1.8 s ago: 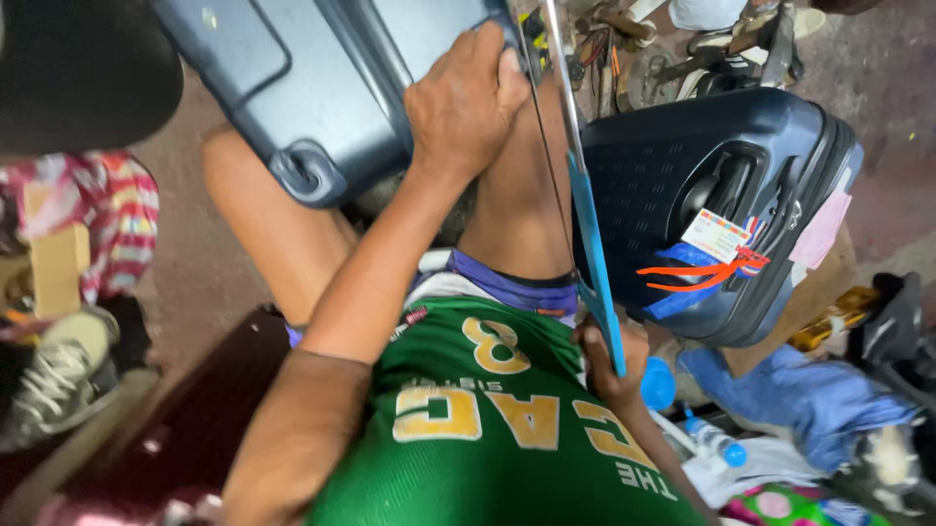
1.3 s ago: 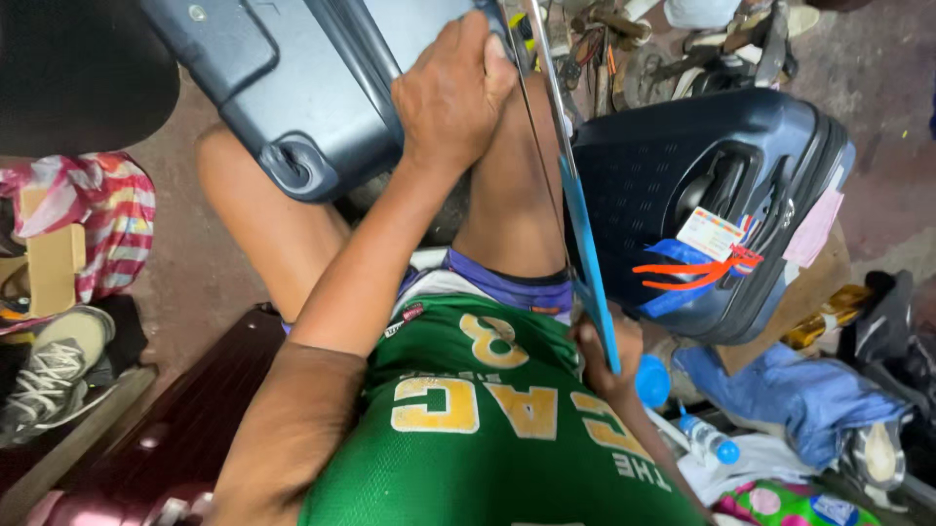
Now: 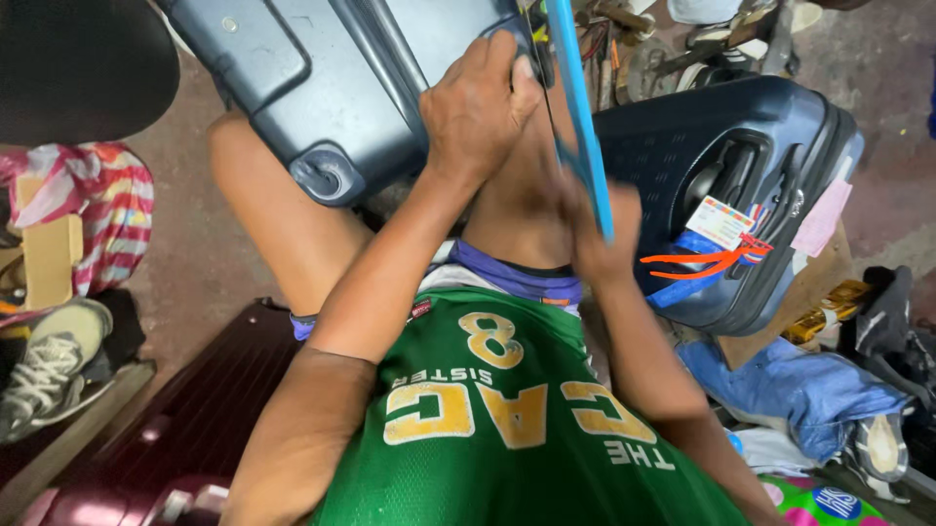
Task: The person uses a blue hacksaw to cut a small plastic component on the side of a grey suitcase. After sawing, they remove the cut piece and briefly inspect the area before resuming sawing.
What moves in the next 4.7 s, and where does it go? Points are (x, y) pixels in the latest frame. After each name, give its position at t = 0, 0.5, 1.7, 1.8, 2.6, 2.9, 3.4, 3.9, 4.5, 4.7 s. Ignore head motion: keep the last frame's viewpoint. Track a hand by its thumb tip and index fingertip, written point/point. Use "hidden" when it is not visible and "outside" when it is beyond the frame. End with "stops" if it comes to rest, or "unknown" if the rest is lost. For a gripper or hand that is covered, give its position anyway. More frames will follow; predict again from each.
blue hacksaw: (578, 95) (572, 132) (571, 69) (568, 62) (585, 163) (563, 75) (578, 158) (589, 113) (599, 126) (589, 160)
grey hard-shell suitcase: (344, 73) (333, 82) (335, 50) (312, 41) (320, 51) (328, 25) (339, 96) (329, 84) (343, 94) (341, 77)
left hand: (522, 59)/(503, 59) (523, 51)/(504, 42) (530, 26)/(513, 15) (522, 15)/(504, 5) (518, 19)/(502, 16) (539, 22)/(523, 16) (541, 47)/(501, 63) (532, 50)/(513, 53) (528, 84)/(517, 79) (534, 60)/(521, 54)
right hand: (566, 194)/(550, 202) (575, 240)/(564, 249) (564, 137)/(554, 154) (565, 143)/(557, 160) (593, 263)/(578, 265) (565, 169)/(558, 182) (573, 235)/(569, 254) (573, 198)/(565, 211) (576, 194)/(567, 208) (597, 270)/(591, 286)

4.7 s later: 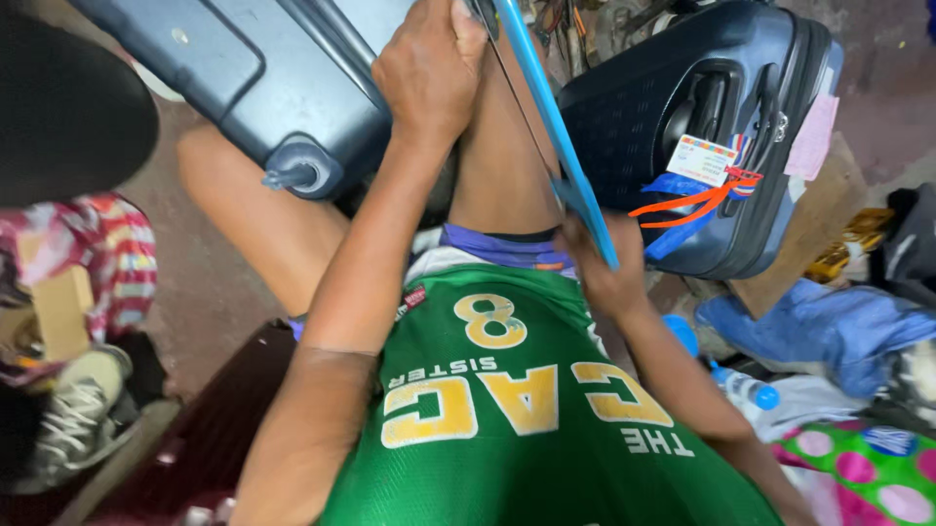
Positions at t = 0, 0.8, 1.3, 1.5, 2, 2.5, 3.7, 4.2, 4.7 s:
blue hacksaw: (546, 110) (548, 109) (540, 115) (506, 57) (524, 53) (506, 50) (523, 39) (521, 44) (523, 51)
grey hard-shell suitcase: (278, 67) (277, 74) (267, 69) (256, 45) (264, 45) (261, 46) (253, 38) (266, 67) (267, 61)
left hand: (466, 15)/(455, 12) (464, 24)/(453, 4) (457, 22)/outside (457, 4)/outside outside outside outside outside outside
right hand: (573, 222)/(572, 240) (554, 192)/(557, 207) (561, 200)/(555, 206) (523, 138)/(524, 140) (528, 131)/(533, 141) (528, 128)/(536, 154) (533, 126)/(538, 141) (526, 122)/(539, 139) (523, 121)/(534, 145)

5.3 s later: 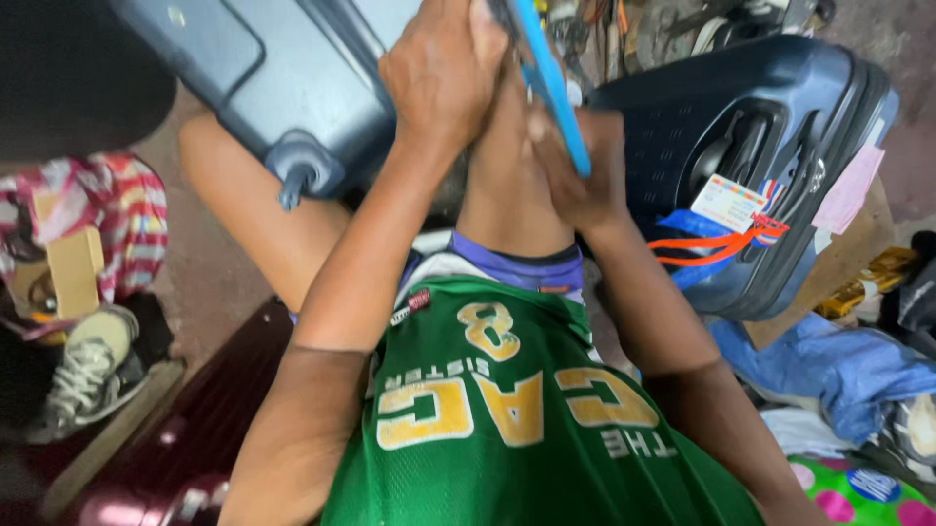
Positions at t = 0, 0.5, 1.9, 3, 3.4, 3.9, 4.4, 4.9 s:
blue hacksaw: (550, 73) (564, 65) (588, 162) (588, 182) (566, 137) (574, 100) (556, 84) (569, 82)
grey hard-shell suitcase: (285, 67) (289, 82) (294, 92) (313, 111) (297, 80) (318, 73) (294, 73) (303, 97)
left hand: (491, 10)/outside (492, 25)/(474, 22) (492, 44)/(478, 40) (487, 56)/(478, 37) (486, 51)/(475, 39) (501, 30)/(490, 6) (493, 29)/(485, 6) (501, 37)/(486, 29)
right hand: (550, 150)/(556, 162) (553, 137)/(559, 166) (603, 287)/(599, 296) (596, 298)/(593, 299) (584, 264)/(584, 273) (573, 214)/(574, 222) (561, 172)/(564, 166) (559, 153)/(570, 174)

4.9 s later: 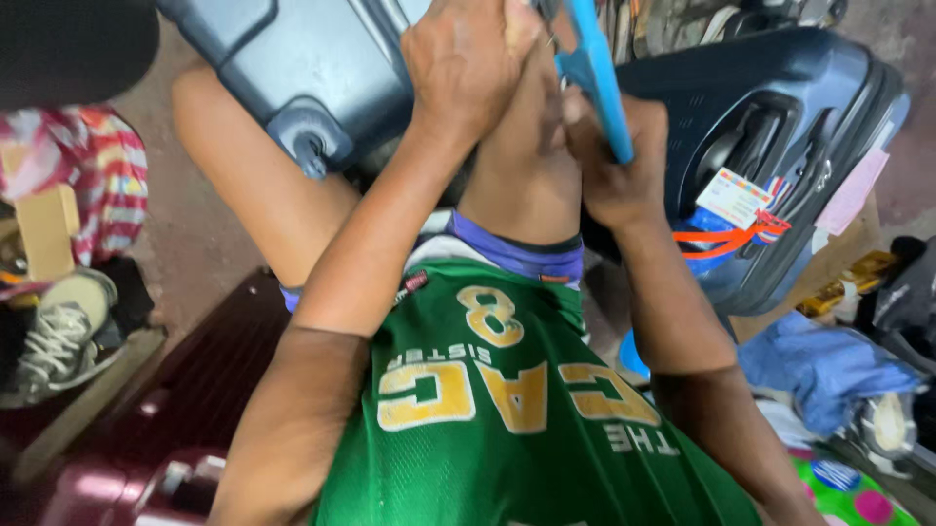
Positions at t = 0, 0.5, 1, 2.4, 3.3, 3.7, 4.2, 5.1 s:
blue hacksaw: (597, 61) (600, 62) (610, 97) (620, 144) (587, 63) (599, 113) (586, 115) (582, 84)
grey hard-shell suitcase: (310, 56) (316, 50) (332, 53) (314, 49) (286, 4) (301, 29) outside (299, 2)
left hand: (530, 5)/outside (534, 12)/outside outside (526, 21)/outside outside outside (524, 7)/(503, 4) (525, 24)/(509, 16)
right hand: (579, 138)/(587, 160) (579, 134)/(579, 167) (572, 164)/(582, 182) (619, 273)/(616, 292) (569, 134)/(584, 152) (590, 200)/(589, 219) (598, 254)/(592, 264) (595, 247)/(586, 264)

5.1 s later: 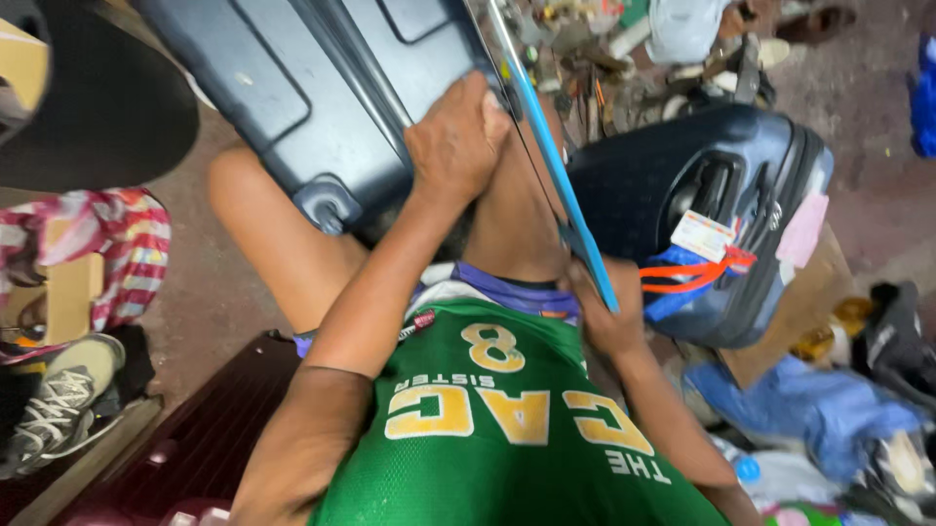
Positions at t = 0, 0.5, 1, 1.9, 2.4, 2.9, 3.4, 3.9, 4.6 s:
blue hacksaw: (544, 139) (521, 110) (540, 108) (572, 183) (587, 224) (575, 197) (565, 165) (542, 128) (570, 196)
grey hard-shell suitcase: (322, 91) (316, 85) (331, 112) (335, 119) (333, 119) (330, 119) (327, 118) (330, 110) (330, 136)
left hand: (494, 96)/(481, 92) (482, 77)/(470, 70) (490, 86)/(476, 85) (497, 94)/(484, 84) unknown
right hand: (573, 268)/(568, 287) (555, 233)/(553, 245) (549, 190)/(554, 214) (586, 278)/(588, 295) (595, 300)/(592, 309) (589, 293)/(586, 309) (578, 262)/(592, 284) (560, 233)/(573, 253) (591, 309)/(589, 318)

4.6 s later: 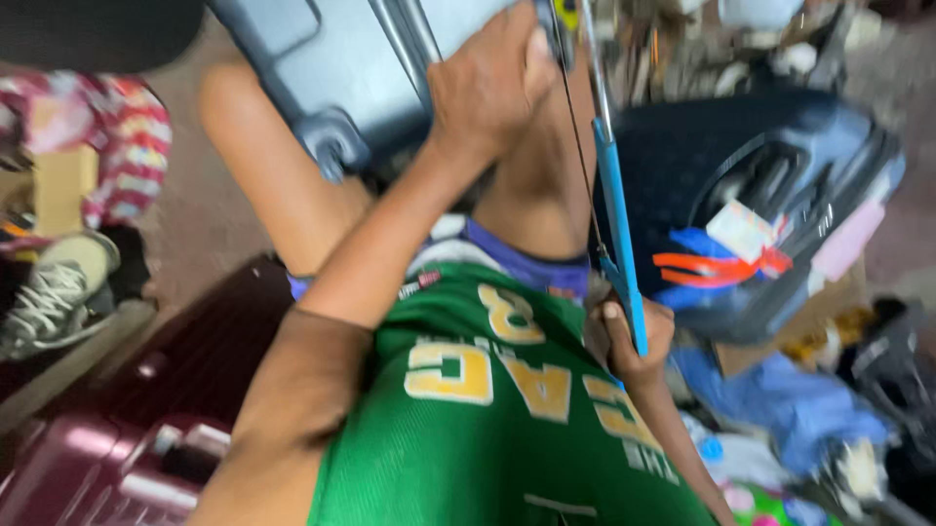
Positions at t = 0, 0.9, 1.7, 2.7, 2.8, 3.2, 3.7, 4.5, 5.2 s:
blue hacksaw: (610, 172) (599, 80) (605, 160) (650, 89) (624, 89) (567, 90) hidden hidden hidden
grey hard-shell suitcase: (351, 58) (345, 19) (341, 23) outside outside outside outside outside outside
left hand: (543, 41)/(533, 25) (560, 5)/outside (547, 7)/outside outside outside outside outside/(522, 2) (592, 15)/outside (582, 26)/outside
right hand: (608, 300)/(602, 307) (589, 160)/(592, 184) (598, 285)/(590, 297) (631, 143)/(617, 158) (610, 134)/(601, 153) (567, 123)/(569, 146) (581, 106)/(590, 97) (550, 21)/outside (548, 40)/outside

